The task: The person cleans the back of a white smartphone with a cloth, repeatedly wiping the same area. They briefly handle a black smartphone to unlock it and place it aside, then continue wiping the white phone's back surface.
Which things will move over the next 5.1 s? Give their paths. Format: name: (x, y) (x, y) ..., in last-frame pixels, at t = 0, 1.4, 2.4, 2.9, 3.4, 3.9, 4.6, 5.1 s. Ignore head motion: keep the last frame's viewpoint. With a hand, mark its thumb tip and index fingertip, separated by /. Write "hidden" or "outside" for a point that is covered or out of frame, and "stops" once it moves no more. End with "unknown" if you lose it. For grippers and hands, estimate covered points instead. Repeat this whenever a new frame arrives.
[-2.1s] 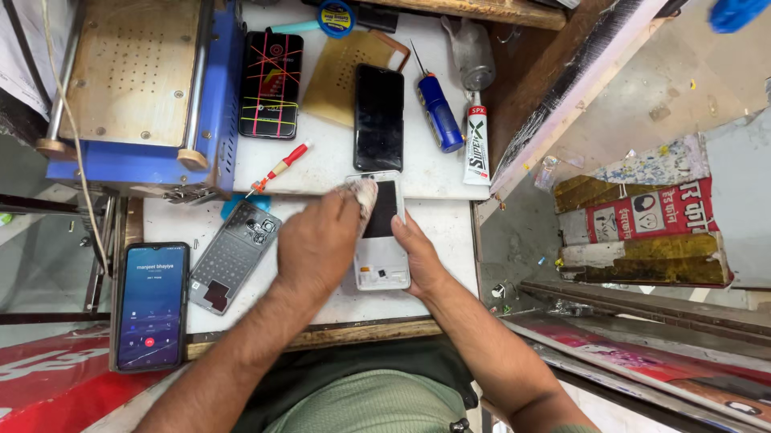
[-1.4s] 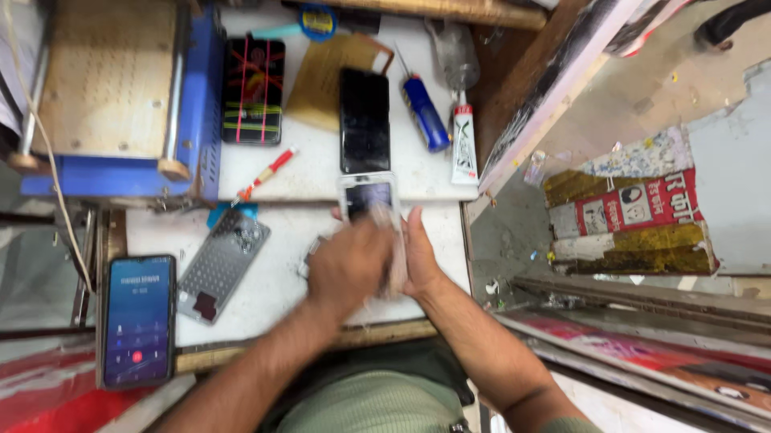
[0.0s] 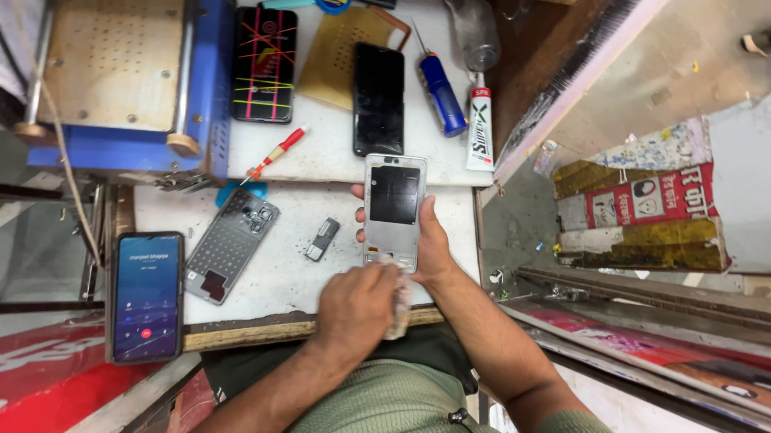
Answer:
white smartphone body with black patch: (393, 214) (393, 210) (381, 226) (385, 220) (384, 219) (369, 227) (382, 226) (381, 229)
pink floral cloth: (398, 307) (409, 308) (335, 201) (369, 239) (372, 290) (361, 229) (345, 368) (119, 367)
left hand: (391, 288)/(395, 269) (394, 290)/(401, 267) (331, 205)/(328, 180) (362, 243)/(367, 231) (357, 277)/(359, 265) (362, 236)/(359, 233) (372, 294)/(361, 289) (147, 324)/(100, 319)
right hand: (437, 194)/(370, 176) (438, 192)/(366, 178) (415, 193)/(364, 195) (421, 187)/(365, 197) (423, 189)/(370, 182) (401, 193)/(354, 195) (424, 188)/(361, 182) (423, 190)/(361, 183)

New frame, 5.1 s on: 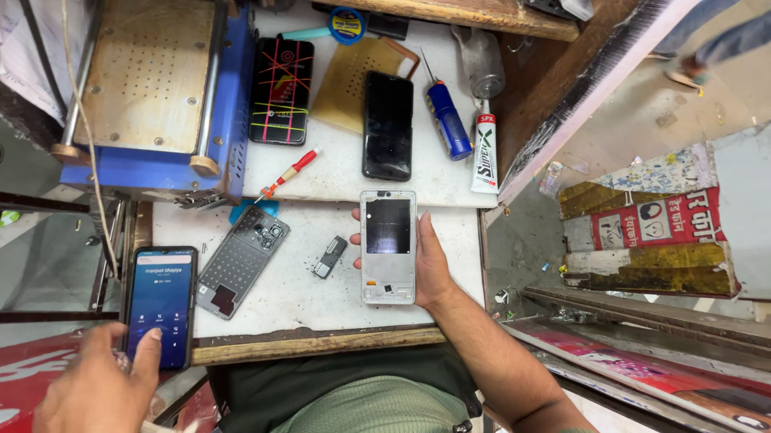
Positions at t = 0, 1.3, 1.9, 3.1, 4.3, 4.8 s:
white smartphone body with black patch: (388, 248) (389, 246) (388, 247) (368, 271) (382, 279) (388, 244)
pink floral cloth: (127, 379) (293, 243) stops
black smartphone with working display: (160, 309) (165, 300) (163, 307) (348, 33) hidden (444, 39)
left hand: (156, 336)/(111, 330) (201, 307)/(128, 272) (203, 346)/(122, 309) (382, 34)/outside outside (375, 124)/(371, 83)
right hand: (430, 210)/(369, 202) (432, 209)/(368, 203) (431, 210)/(369, 203) (377, 224)/(320, 225) (373, 210)/(334, 215) (424, 194)/(359, 196)

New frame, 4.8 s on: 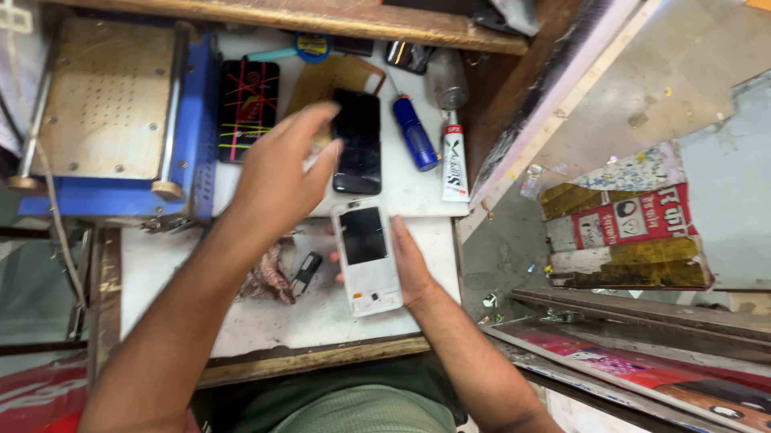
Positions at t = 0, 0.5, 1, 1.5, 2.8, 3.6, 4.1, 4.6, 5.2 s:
pink floral cloth: (270, 272) (288, 256) (381, 264) (380, 235) (347, 251) (345, 316) (379, 278) (381, 289) (327, 329)
left hand: (343, 140)/(336, 101) (276, 263)/(282, 240) (387, 296)/(402, 280) (382, 252)/(385, 224) (344, 265)/(347, 243) (336, 310)/(338, 292) (375, 297)/(387, 274) (387, 317)/(399, 298) (316, 319)/(333, 295)
right hand: (399, 205)/(335, 209) (403, 213)/(345, 217) (416, 207)/(340, 219) (418, 211)/(352, 215) (398, 222)/(365, 198) (413, 215)/(363, 201) (408, 220)/(345, 217) (409, 216)/(343, 215) (410, 215)/(350, 207)

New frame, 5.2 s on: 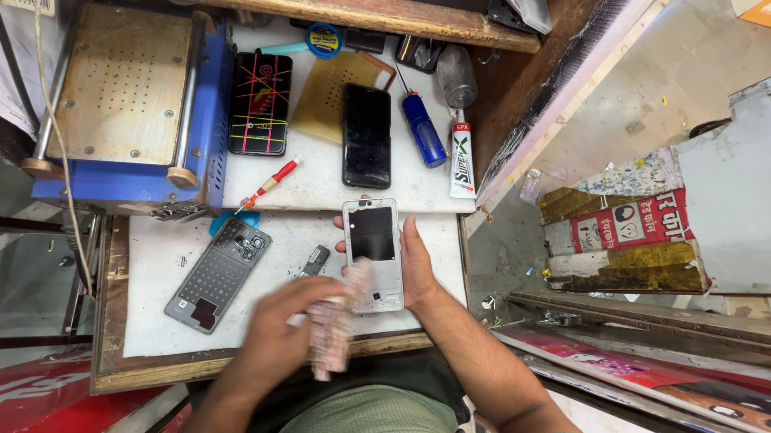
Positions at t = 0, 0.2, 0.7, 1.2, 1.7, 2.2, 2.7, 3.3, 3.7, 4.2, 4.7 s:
pink floral cloth: (334, 322) (227, 314) (139, 266) (137, 270) (137, 270) (142, 261) (246, 283) (376, 247) (398, 303) (394, 302) (362, 248)
left hand: (321, 314)/(338, 289) (220, 320)/(221, 293) (133, 285)/(134, 263) (178, 294)/(159, 271) (325, 297)/(322, 280) (170, 286)/(135, 255) (237, 306)/(235, 283) (374, 272)/(376, 239) (392, 320)/(397, 302) (388, 317)/(388, 290) (358, 251)/(351, 236)
right hand: (416, 212)/(356, 203) (416, 212)/(356, 204) (419, 213)/(363, 199) (412, 213)/(361, 199) (410, 214)/(360, 199) (404, 216)/(352, 207) (397, 219)/(344, 211) (403, 218)/(345, 220) (409, 215)/(366, 199) (409, 216)/(363, 198) (393, 221)/(348, 216)

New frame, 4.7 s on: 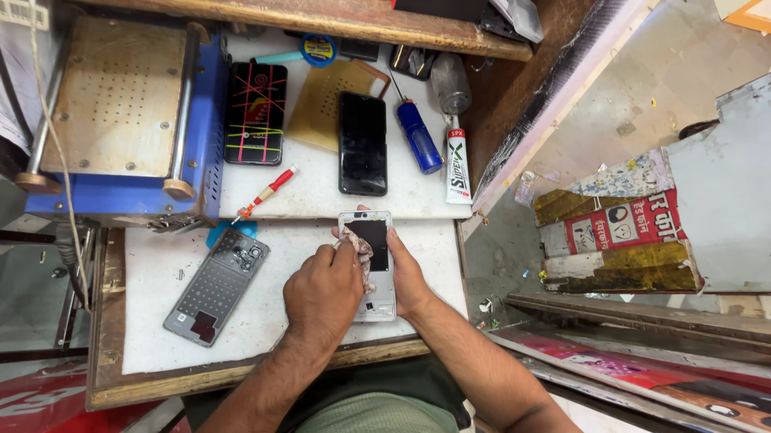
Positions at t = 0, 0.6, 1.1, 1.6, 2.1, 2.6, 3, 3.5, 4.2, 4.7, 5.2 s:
pink floral cloth: (359, 255) (339, 238) (323, 243) (306, 249) (308, 284) (329, 257) (315, 286) (164, 282) (164, 282) (164, 282) (226, 267)
left hand: (355, 258)/(348, 243) (335, 237)/(330, 226) (334, 238)/(333, 226) (302, 234)/(296, 217) (303, 270)/(299, 256) (324, 246)/(318, 225) (309, 273)/(308, 261) (422, 411)/(440, 381) outside (247, 280)/(224, 254) (216, 281)/(207, 261)
right hand: (389, 227)/(345, 222) (380, 240)/(349, 222) (378, 232)/(351, 218) (388, 227)/(353, 212) (395, 224)/(348, 216) (387, 229)/(350, 218) (390, 230)/(351, 215) (396, 224)/(356, 208) (397, 222)/(360, 206) (401, 220)/(360, 205) (392, 225)/(352, 213)

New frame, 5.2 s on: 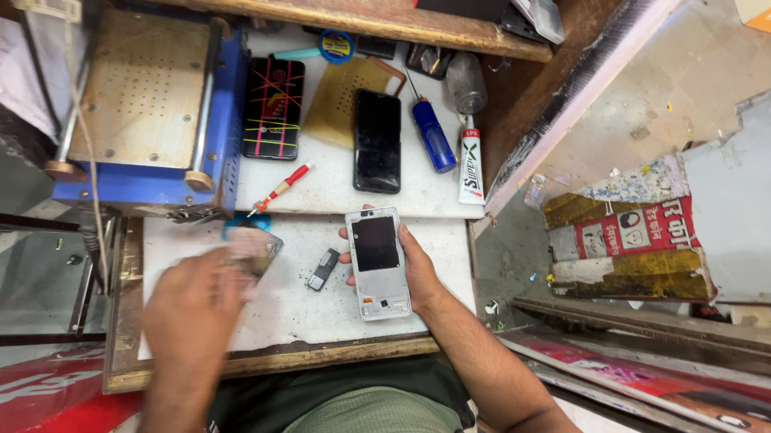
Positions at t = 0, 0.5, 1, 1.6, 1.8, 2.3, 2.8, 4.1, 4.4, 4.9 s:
pink floral cloth: (241, 259) (354, 234) (351, 231) (358, 240) (359, 249) (354, 233) (360, 284) (385, 261) (384, 265) (377, 241)
left hand: (228, 272)/(220, 253) (347, 236)/(341, 233) (342, 231)/(338, 220) (348, 253)/(352, 232) (349, 265)/(353, 247) (345, 247)/(349, 233) (359, 309)/(364, 294) (375, 270)/(380, 255) (369, 265)/(372, 252) (370, 243)/(369, 227)
right hand: (403, 223)/(363, 210) (395, 226)/(363, 214) (393, 231)/(361, 216) (400, 223)/(361, 216) (399, 222)/(362, 215) (396, 226)/(364, 211) (416, 219)/(376, 207) (414, 222)/(360, 221) (409, 223)/(362, 214) (396, 224)/(354, 228)

